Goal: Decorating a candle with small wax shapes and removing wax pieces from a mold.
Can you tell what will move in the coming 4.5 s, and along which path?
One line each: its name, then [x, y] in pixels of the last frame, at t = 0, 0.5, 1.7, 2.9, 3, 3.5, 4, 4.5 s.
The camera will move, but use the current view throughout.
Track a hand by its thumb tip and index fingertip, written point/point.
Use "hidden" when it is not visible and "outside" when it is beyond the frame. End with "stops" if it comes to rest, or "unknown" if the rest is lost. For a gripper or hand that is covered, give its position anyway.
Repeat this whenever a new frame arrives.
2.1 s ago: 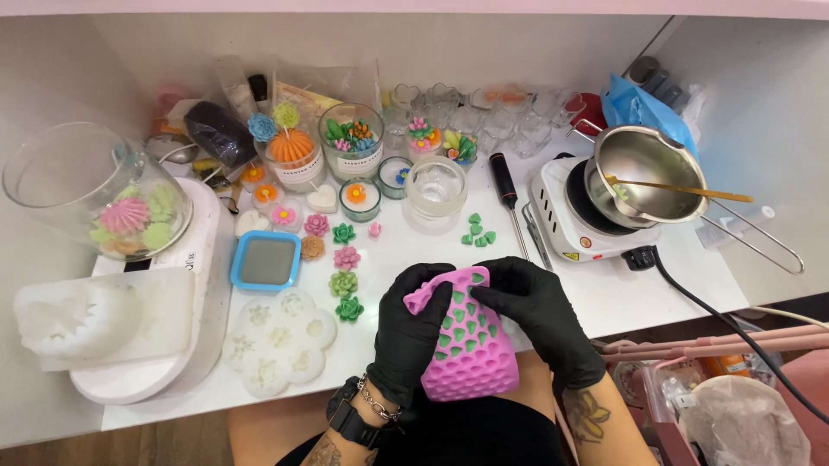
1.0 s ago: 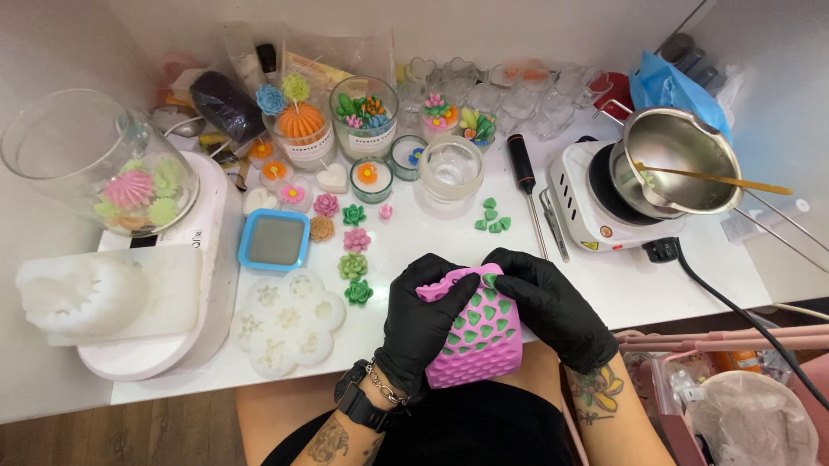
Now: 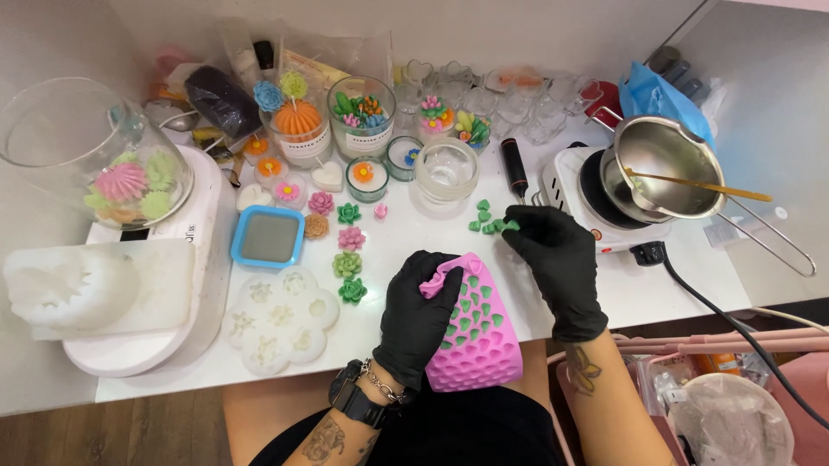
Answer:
small green wax heart: hidden hidden hidden [469, 267] [484, 254] [473, 209] hidden hidden
left hand: [459, 273]/[458, 261] [457, 274]/[460, 257] [437, 267]/[443, 247] [454, 276]/[444, 275] [452, 272]/[442, 271] [452, 265]/[442, 270] [440, 264]/[434, 253] [453, 275]/[434, 241]
right hand: [503, 241]/[504, 218] [482, 268]/[480, 241] [483, 273]/[497, 234] [473, 280]/[469, 258] [487, 267]/[482, 246] [471, 217]/[474, 199] [472, 282]/[468, 265] [468, 282]/[466, 265]

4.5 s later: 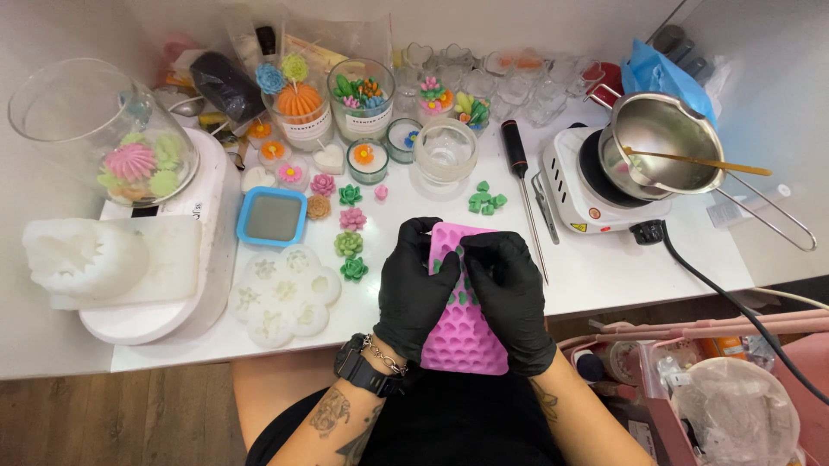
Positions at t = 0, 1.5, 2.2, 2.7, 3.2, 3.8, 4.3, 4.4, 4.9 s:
pink silicone heart mold: [461, 300] [479, 297] [463, 294] [462, 299] [464, 300] [469, 299] stops
small green wax heart: [460, 251] [492, 194] hidden hidden hidden hidden hidden hidden hidden
small green wax heart: hidden hidden [459, 248] [463, 257] [471, 259] [478, 255] [484, 249] [482, 248] hidden
left hand: [456, 255]/[437, 223] [459, 255]/[451, 228] [449, 250]/[436, 229] [454, 255]/[443, 235] [462, 263]/[450, 251] [455, 265]/[450, 250] [460, 260]/[444, 236] stops
right hand: [470, 263]/[469, 246] [480, 201]/[486, 179] [479, 263]/[476, 251] [477, 264]/[477, 248] [472, 271]/[475, 248] [478, 267]/[478, 246] [483, 259]/[481, 242] [481, 260]/[479, 242] [480, 193]/[480, 174]

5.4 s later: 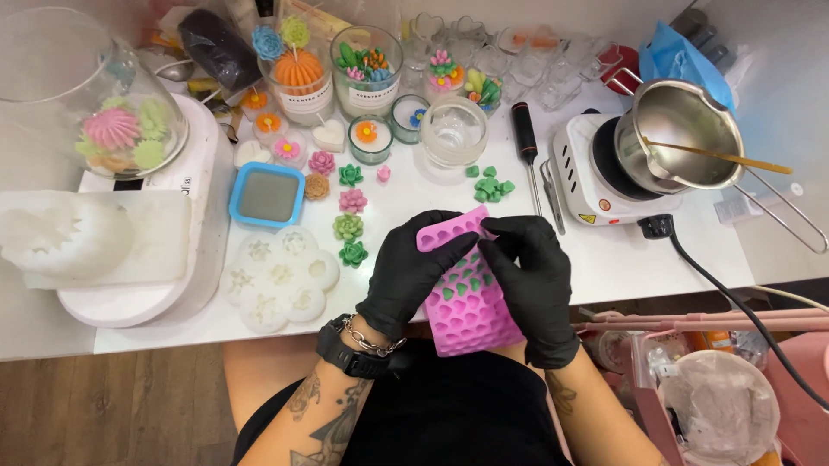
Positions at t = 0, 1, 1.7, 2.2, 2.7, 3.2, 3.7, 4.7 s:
small green wax heart: hidden [480, 252] [494, 174] hidden hidden hidden hidden hidden
small green wax heart: hidden hidden hidden hidden [489, 244] [485, 244] [488, 249] [475, 184]
left hand: [469, 241]/[461, 224] [462, 257]/[461, 221] [475, 255]/[464, 222] [461, 248]/[449, 224] stops
right hand: [487, 246]/[491, 223] [474, 262]/[482, 237] [489, 187]/[494, 156] [486, 262]/[491, 222] [501, 250]/[497, 217] [495, 257]/[489, 221] [482, 266]/[482, 239] [482, 194]/[483, 181]

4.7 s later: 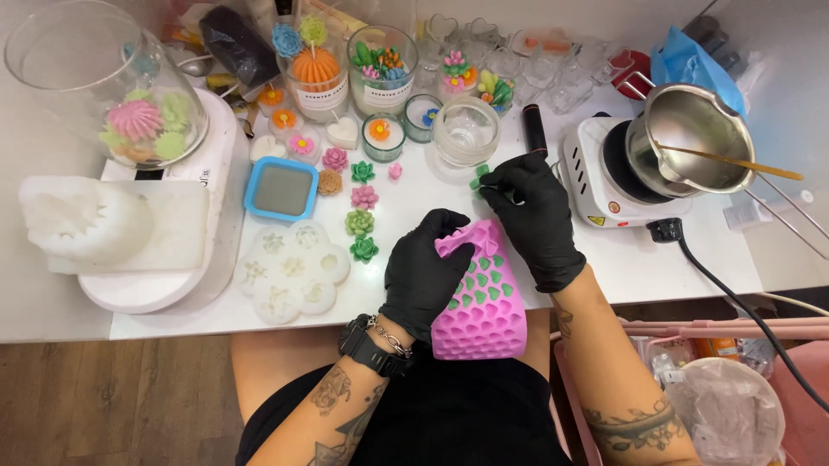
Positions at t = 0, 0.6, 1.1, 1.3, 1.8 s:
pink silicone heart mold: [479, 291] [475, 296] [481, 278] [483, 272] [495, 274]
left hand: [472, 248]/[462, 223] [475, 253]/[472, 233] [453, 231]/[443, 213] [446, 226]/[444, 212] [468, 240]/[455, 240]
right hand: [489, 195]/[490, 182] [485, 247]/[493, 226] [528, 243]/[517, 214] [517, 251]/[516, 209] [520, 242]/[543, 209]

